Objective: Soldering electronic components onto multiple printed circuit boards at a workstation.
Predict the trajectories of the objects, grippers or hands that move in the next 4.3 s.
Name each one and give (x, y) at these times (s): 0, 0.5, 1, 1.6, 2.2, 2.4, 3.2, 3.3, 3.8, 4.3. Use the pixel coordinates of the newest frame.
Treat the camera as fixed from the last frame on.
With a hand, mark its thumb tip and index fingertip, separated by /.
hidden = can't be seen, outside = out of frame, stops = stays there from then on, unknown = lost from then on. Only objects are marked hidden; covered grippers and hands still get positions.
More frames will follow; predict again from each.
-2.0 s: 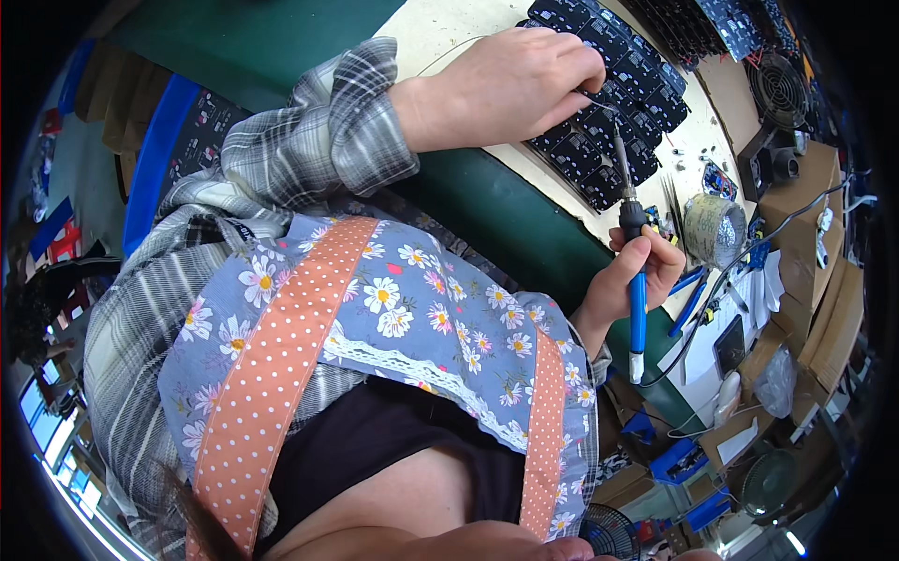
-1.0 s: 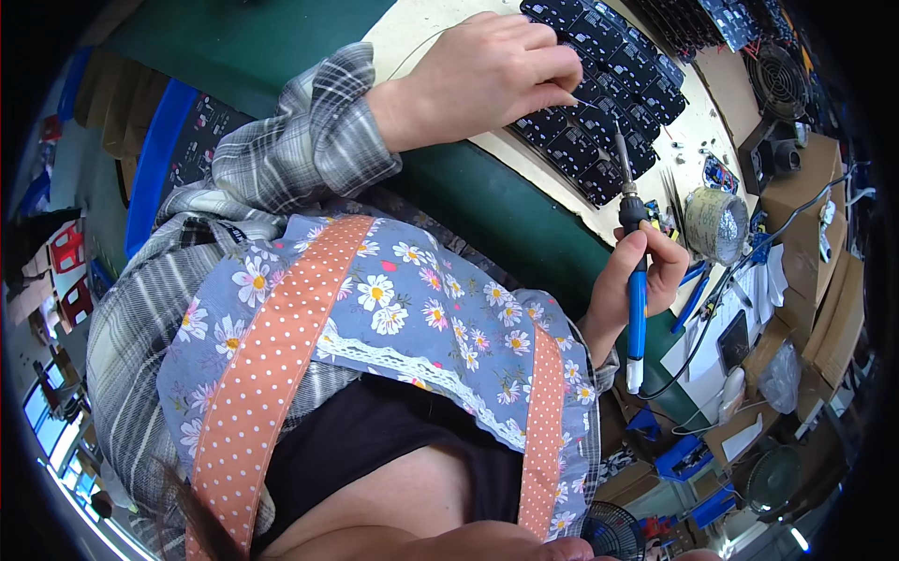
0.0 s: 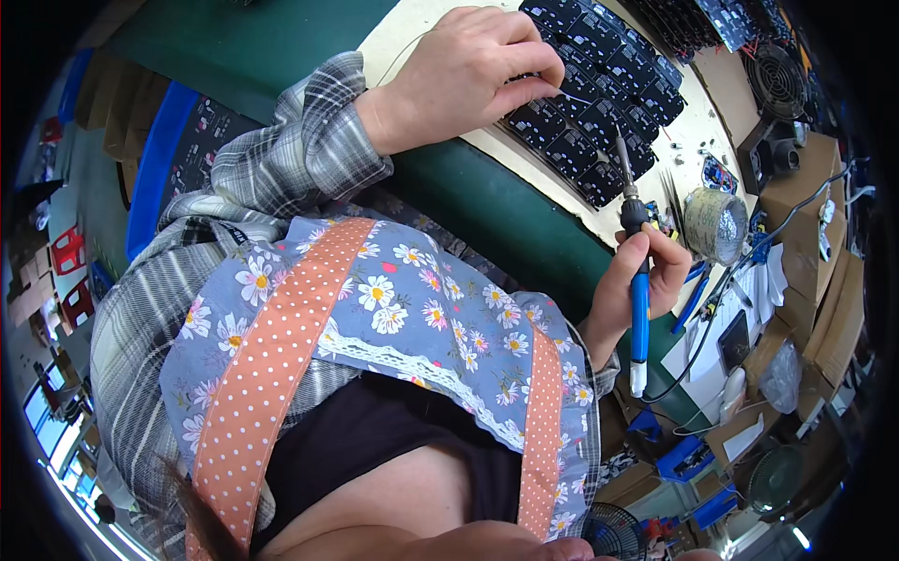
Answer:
blue-handled soldering iron: (636, 238) (699, 324) (645, 253) (645, 252) (646, 256) (645, 254) (646, 254) (643, 254) (642, 253) (646, 268)
strand of solder wire: (565, 94) (597, 117) (629, 140) (635, 146) (592, 130) (599, 131) (637, 144) (635, 145) (621, 127) (576, 95)
left hand: (551, 91)/(547, 78) (586, 114)/(583, 105) (623, 137)/(618, 124) (623, 141)/(623, 131) (577, 127)/(579, 115) (584, 126)/(587, 116) (627, 137)/(626, 130) (625, 137)/(624, 130) (606, 121)/(606, 113) (562, 90)/(562, 78)
right hand: (629, 232)/(644, 230) (703, 329)/(705, 327) (645, 253)/(655, 250) (647, 251)/(655, 249) (650, 261)/(659, 258) (647, 253)/(655, 251) (648, 256)/(657, 252) (647, 256)/(656, 253) (645, 257)/(655, 254) (657, 273)/(662, 269)

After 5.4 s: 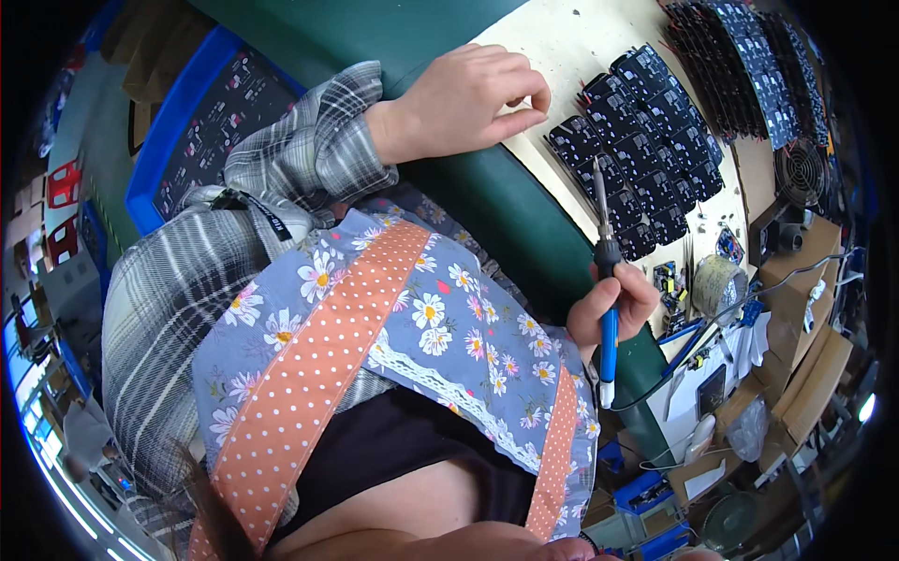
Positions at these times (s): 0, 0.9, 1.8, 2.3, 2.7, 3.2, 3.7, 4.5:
blue-handled soldering iron: (608, 272) (602, 252) (610, 269) (589, 249) (588, 253) (682, 372) (616, 285) (613, 278)
strand of solder wire: (549, 119) (574, 131) (561, 123) (578, 136) (561, 125) (560, 129) (590, 161) (592, 168)
left hand: (538, 114)/(534, 106) (560, 127)/(556, 118) (547, 120)/(542, 112) (564, 133)/(557, 124) (553, 128)/(552, 116) (548, 116)/(550, 112) (577, 157)/(574, 147) (580, 163)/(577, 156)
right hand: (606, 277)/(622, 270) (600, 253)/(615, 247) (601, 273)/(620, 270) (578, 241)/(598, 242) (579, 247)/(596, 247) (693, 373)/(696, 372) (619, 293)/(631, 286) (605, 279)/(627, 274)

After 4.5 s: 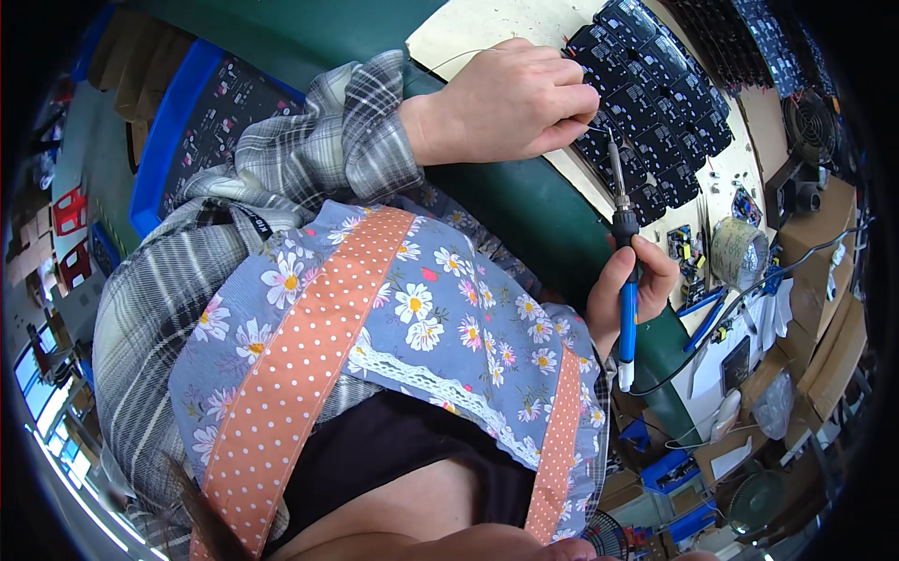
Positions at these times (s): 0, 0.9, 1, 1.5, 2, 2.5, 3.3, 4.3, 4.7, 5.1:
blue-handled soldering iron: (625, 245) (639, 262) (673, 292) (659, 295) (639, 268) (635, 269) (634, 268) (639, 271) (638, 271) (646, 281)
strand of solder wire: (590, 128) (584, 117) (573, 99) (620, 150) (625, 160) (627, 163) (620, 161) (614, 147) (628, 160) (593, 144)
left hand: (576, 124)/(572, 116) (569, 111)/(576, 99) (559, 97)/(561, 82) (605, 142)/(608, 135) (611, 154)/(613, 148) (612, 157)/(615, 151) (603, 153)/(610, 146) (598, 146)/(602, 133) (610, 155)/(615, 149) (581, 141)/(583, 125)
right hand: (616, 247)/(640, 240) (634, 269)/(651, 267) (675, 300)/(685, 298) (669, 305)/(673, 297) (636, 271)/(654, 265) (631, 271)/(650, 266) (629, 270)/(650, 266) (635, 275)/(651, 269) (634, 274)/(650, 270) (651, 289)/(657, 280)

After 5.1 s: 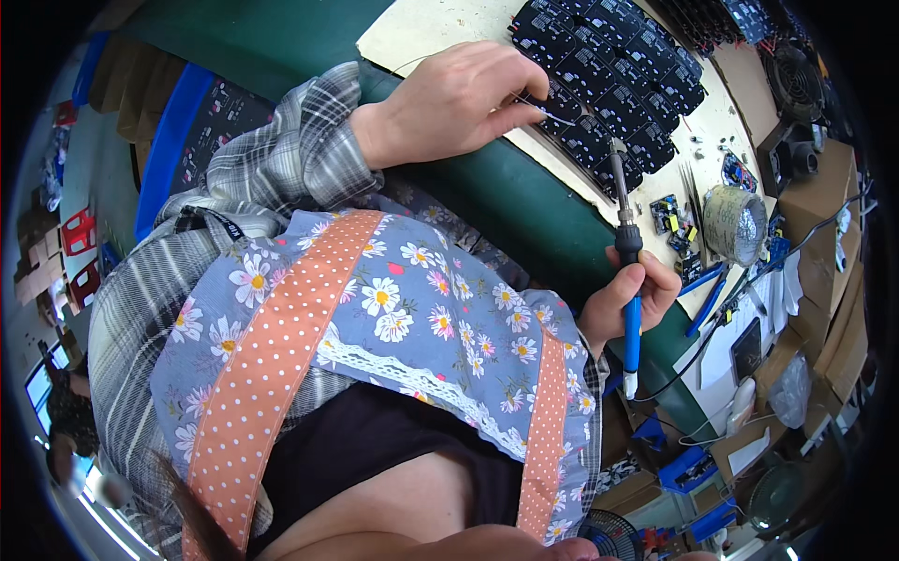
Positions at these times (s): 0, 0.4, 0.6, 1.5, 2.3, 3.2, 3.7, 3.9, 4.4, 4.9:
blue-handled soldering iron: (629, 258) (621, 253) (643, 266) (633, 270) (641, 279) (633, 269) (633, 279) (636, 279) (707, 316) (633, 268)
strand of solder wire: (548, 115) (537, 109) (528, 96) (608, 151) (604, 148) (628, 160) (574, 135) (536, 96) (494, 85) (464, 77)
left hand: (535, 115)/(533, 97) (517, 102)/(520, 93) (508, 100)/(511, 87) (596, 144)/(593, 137) (586, 144)/(587, 133) (615, 156)/(616, 147) (557, 125)/(558, 116) (522, 101)/(518, 88) (484, 84)/(476, 73) (450, 76)/(445, 68)
right hand: (635, 265)/(643, 256) (622, 252)/(637, 247) (652, 274)/(658, 263) (634, 273)/(649, 270) (645, 280)/(654, 277) (635, 271)/(649, 270) (639, 279)/(649, 278) (643, 282)/(651, 280) (716, 332)/(719, 327) (649, 284)/(652, 269)

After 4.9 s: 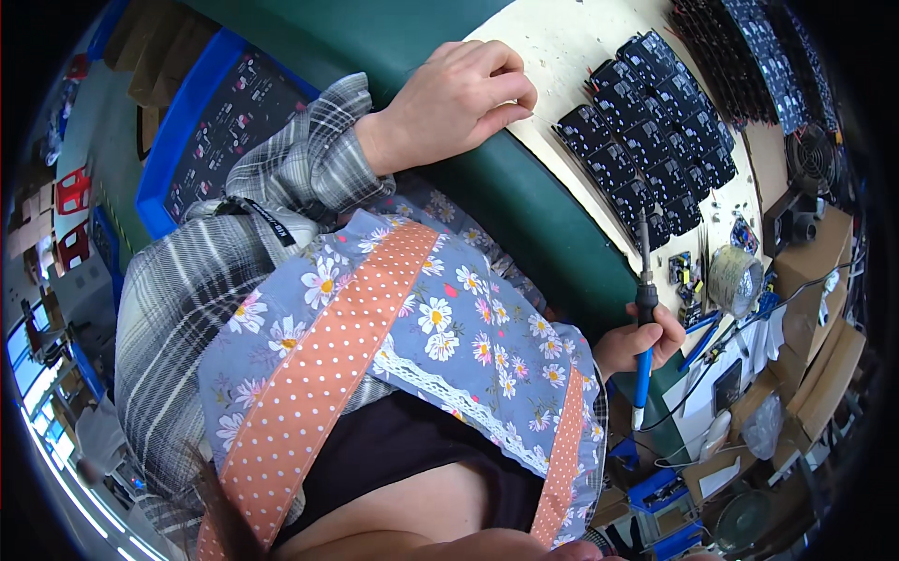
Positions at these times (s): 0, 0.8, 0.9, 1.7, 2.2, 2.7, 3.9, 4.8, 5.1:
blue-handled soldering iron: (646, 310) (683, 322) (687, 329) (685, 326) (702, 307) (756, 219) (726, 217) (654, 240) (663, 268)
strand of solder wire: (534, 115) (492, 88) (534, 101) hidden hidden hidden hidden (592, 96) (625, 120)
black circuit board panel with notched edges: (649, 139) (649, 139) (657, 141) outside outside outside hidden hidden hidden
black circuit board panel: hidden hidden hidden (667, 120) (667, 120) (670, 129) (636, 154) stops
left hand: (520, 111)/(519, 102) (584, 175)/(590, 163) (601, 212)/(638, 197) outside outside (614, 83)/(644, 33) (595, 120)/(609, 70) (580, 92)/(577, 81) (612, 121)/(609, 109)
right hand: (659, 326)/(661, 312) (695, 348)/(688, 318) (696, 360)/(690, 326) (698, 340)/(694, 313) (713, 311)/(710, 293) (773, 244)/(761, 208) (746, 243)/(732, 207) (653, 241)/(661, 229) (671, 275)/(677, 264)

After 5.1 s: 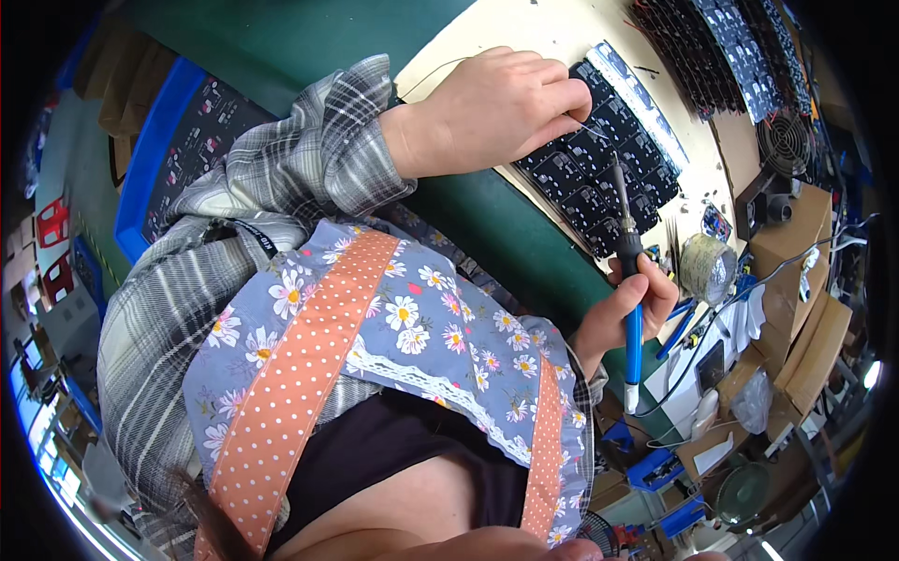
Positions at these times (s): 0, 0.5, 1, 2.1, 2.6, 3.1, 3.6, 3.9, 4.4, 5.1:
blue-handled soldering iron: (631, 266) (645, 279) (631, 276) (664, 332) (634, 276) (625, 273) (664, 311) (679, 347) (615, 323) (602, 299)
strand of solder wire: (584, 126) (592, 145) (609, 162) (612, 167) (611, 166) (608, 163) (589, 154) (588, 179) (602, 217) (565, 173)
left hand: (572, 127)/(568, 116) (577, 139)/(579, 131) (595, 155)/(598, 148) (600, 159)/(601, 151) (598, 157)/(597, 150) (596, 159)/(595, 152) (574, 154)/(576, 146) (571, 172)/(570, 165) (588, 208)/(589, 203) (548, 164)/(551, 162)
right hand: (639, 273)/(645, 261) (650, 285)/(657, 273) (634, 279)/(641, 267) (670, 338)/(674, 326) (640, 280)/(648, 266) (621, 275)/(635, 266) (671, 320)/(675, 308) (679, 356)/(685, 349) (627, 337)/(628, 319) (604, 309)/(613, 293)

